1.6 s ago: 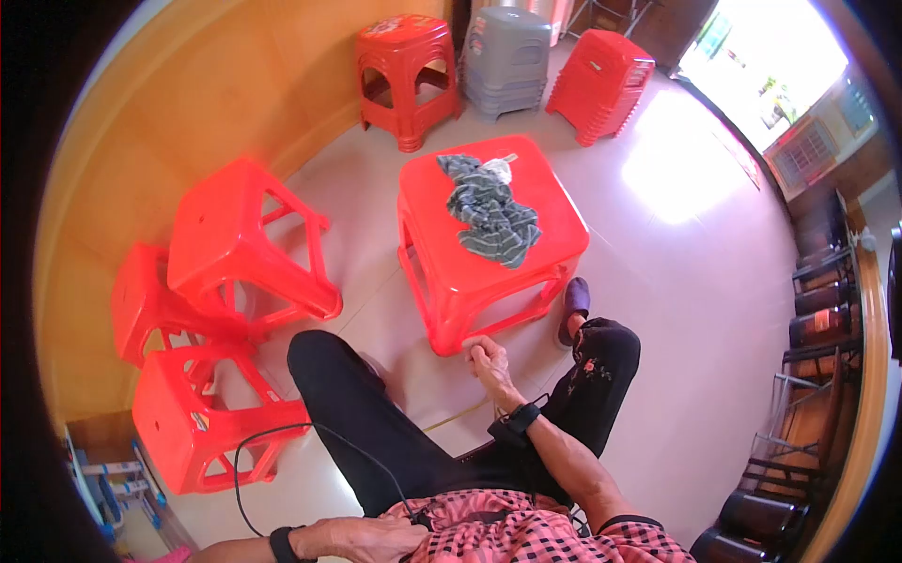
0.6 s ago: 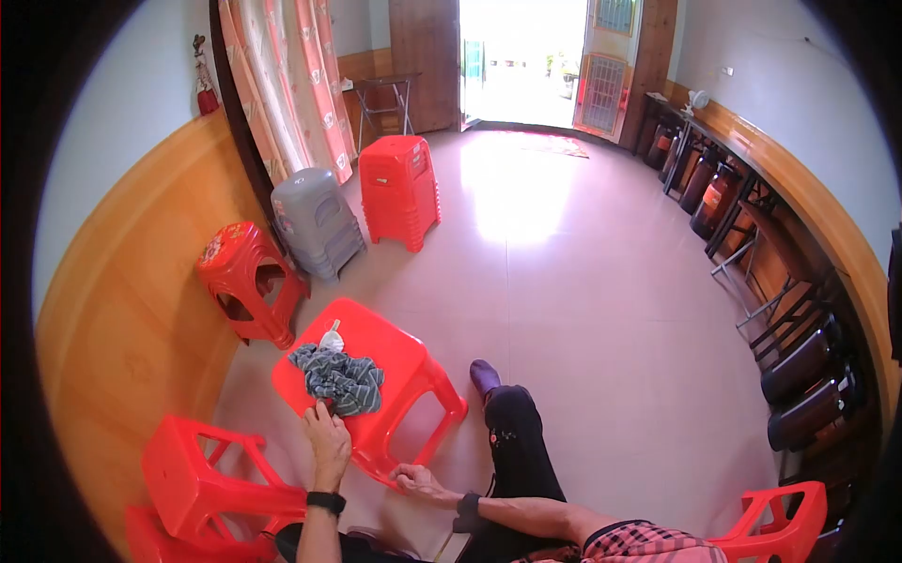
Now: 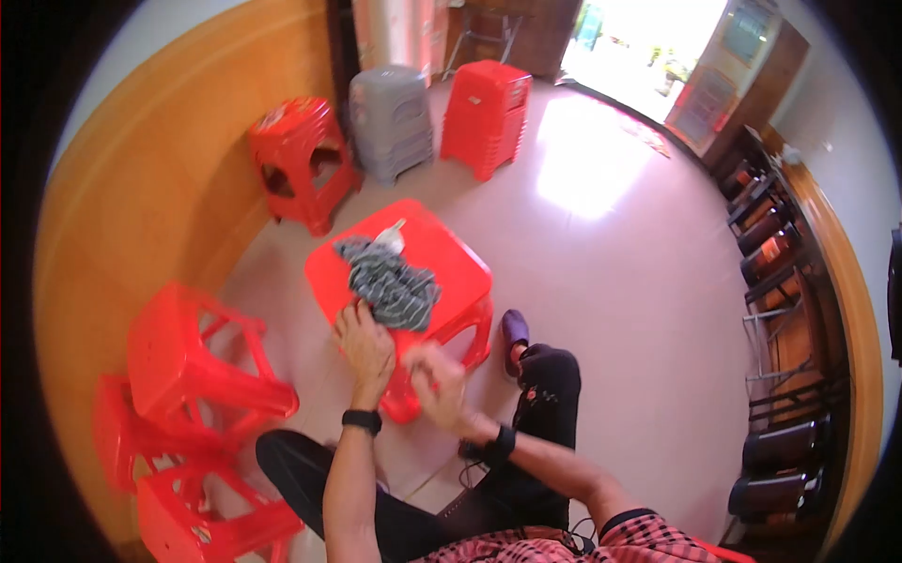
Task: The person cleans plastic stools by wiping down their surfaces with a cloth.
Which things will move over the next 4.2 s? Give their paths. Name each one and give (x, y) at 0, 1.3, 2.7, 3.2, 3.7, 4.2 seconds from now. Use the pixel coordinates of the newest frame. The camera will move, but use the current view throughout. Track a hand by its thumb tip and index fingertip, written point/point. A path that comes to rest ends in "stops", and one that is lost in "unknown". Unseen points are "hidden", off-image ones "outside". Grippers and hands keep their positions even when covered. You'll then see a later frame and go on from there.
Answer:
grey striped cloth: (390, 284) (396, 296) (348, 341) (418, 330) (444, 270) (474, 254)
left hand: (376, 320)/(362, 296) (374, 322)/(356, 299) (316, 338)/(300, 322) (377, 307)/(358, 291) (387, 306)/(351, 286) (382, 318)/(348, 291)
right hand: (416, 366)/(410, 355) (402, 321)/(403, 274) (376, 363)/(350, 329) (436, 349)/(421, 310) (463, 270)/(464, 235) (482, 248)/(503, 234)

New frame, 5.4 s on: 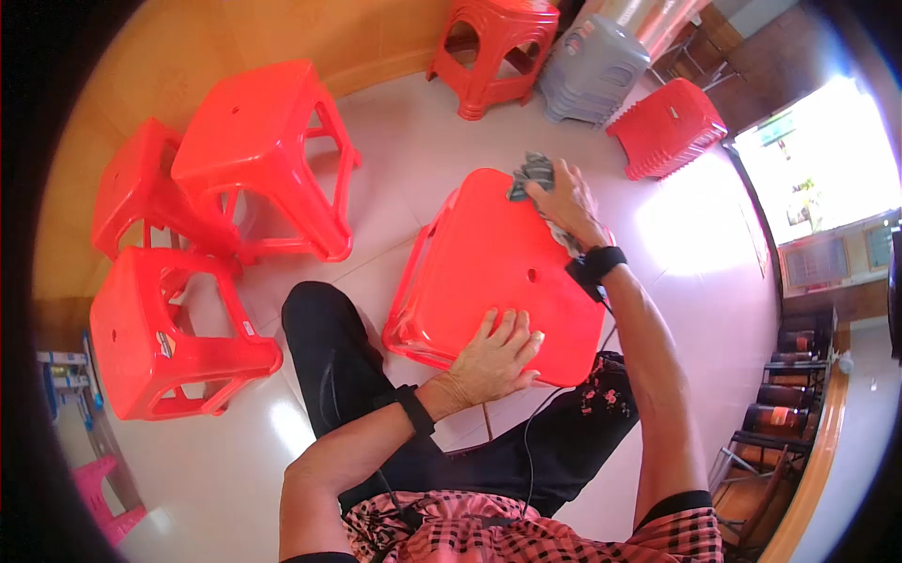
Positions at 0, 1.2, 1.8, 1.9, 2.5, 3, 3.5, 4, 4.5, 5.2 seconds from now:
grey striped cloth: (540, 186) (597, 276) (484, 327) (457, 330) (396, 311) (416, 255) (418, 246) (437, 207) (424, 228) (390, 326)
left hand: (531, 371)/(535, 328) (516, 371)/(532, 338) (495, 404)/(488, 358) (474, 394)/(447, 338) (390, 312)/(372, 274) (408, 256)/(406, 229) (416, 230)/(412, 208) (445, 193)/(446, 176) (423, 229)/(424, 216) (394, 309)/(388, 309)
right hand: (531, 186)/(553, 162) (598, 300)/(614, 264) (486, 363)/(504, 318) (460, 346)/(473, 303) (488, 288)/(487, 272) (498, 294)/(496, 286) (499, 295)/(499, 290) (502, 300)/(499, 293) (505, 310)/(499, 298) (502, 292)/(501, 288)

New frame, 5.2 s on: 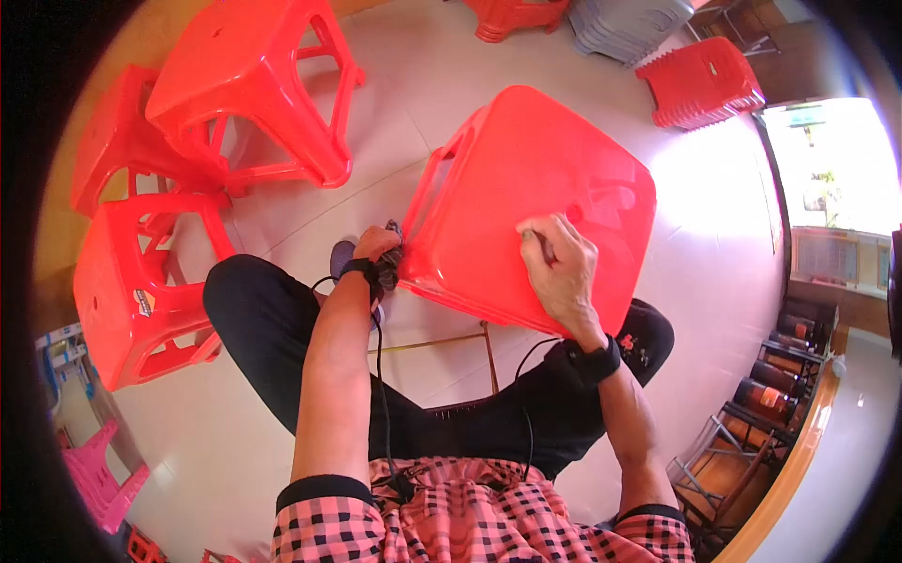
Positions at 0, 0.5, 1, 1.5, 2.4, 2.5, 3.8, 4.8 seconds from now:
grey striped cloth: (390, 259) (397, 241) (406, 219) (417, 245) (545, 275) (539, 277) (570, 297) (622, 313)
red plastic stool: (528, 214) (534, 216) (535, 212) (540, 189) (548, 180) (550, 179) (549, 178) (539, 174)
left hand: (396, 240)/(390, 239) (401, 231)/(397, 212) (418, 198)/(411, 174) (424, 225)/(411, 200) (558, 312)/(564, 272) (543, 308)/(556, 276) (568, 186)/(583, 152) (563, 177)/(580, 146)
right hand: (529, 232)/(530, 228) (535, 228)/(536, 225) (547, 223)/(548, 222) (575, 174)/(574, 173) (579, 160)/(575, 159) (584, 165)/(580, 161) (591, 291)/(598, 292) (642, 294)/(636, 288)

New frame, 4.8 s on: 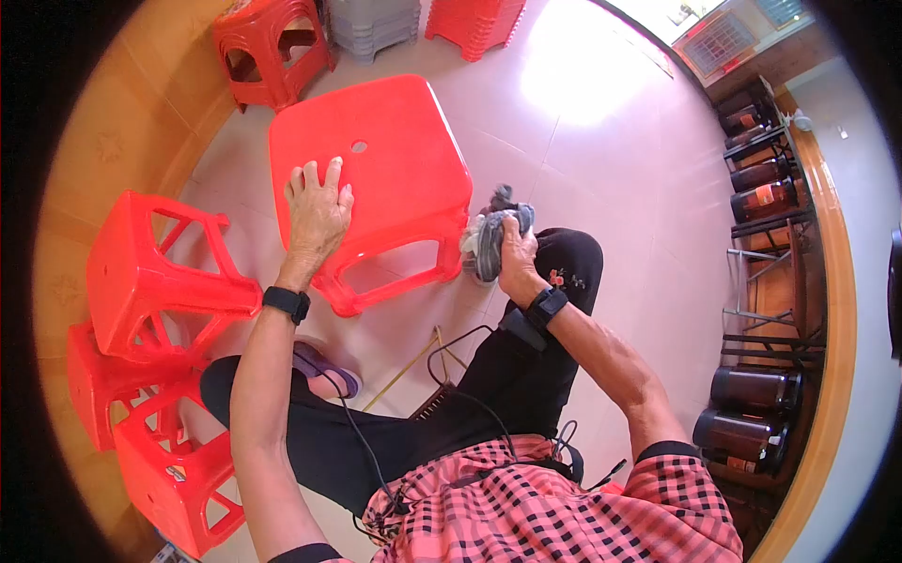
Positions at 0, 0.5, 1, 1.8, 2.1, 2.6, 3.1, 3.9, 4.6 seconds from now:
grey striped cloth: (495, 236) (461, 263) (439, 282) (369, 164) (376, 166) stops
left hand: (343, 185)/(334, 154) (345, 186)/(336, 154) (347, 185)/(336, 154) (309, 181)/(305, 167) (309, 204)/(308, 189) (339, 225)/(324, 205) (357, 238)/(334, 210) (351, 227)/(335, 211) (346, 228)/(338, 214)
right hand: (502, 207)/(499, 206) (458, 236)/(447, 245) (439, 255)/(443, 258) (380, 146)/(390, 112) (388, 162)/(406, 132) (404, 147)/(415, 130) (418, 150)/(414, 139) stops

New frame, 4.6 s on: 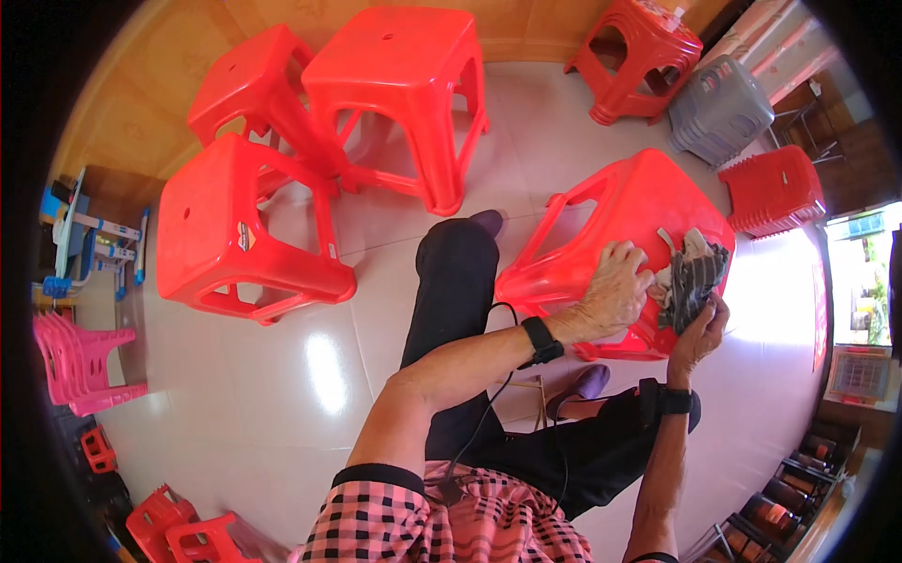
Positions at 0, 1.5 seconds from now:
left hand: (638, 292)/(644, 277) (662, 312)/(666, 279)
right hand: (712, 302)/(712, 290) (692, 289)/(674, 284)

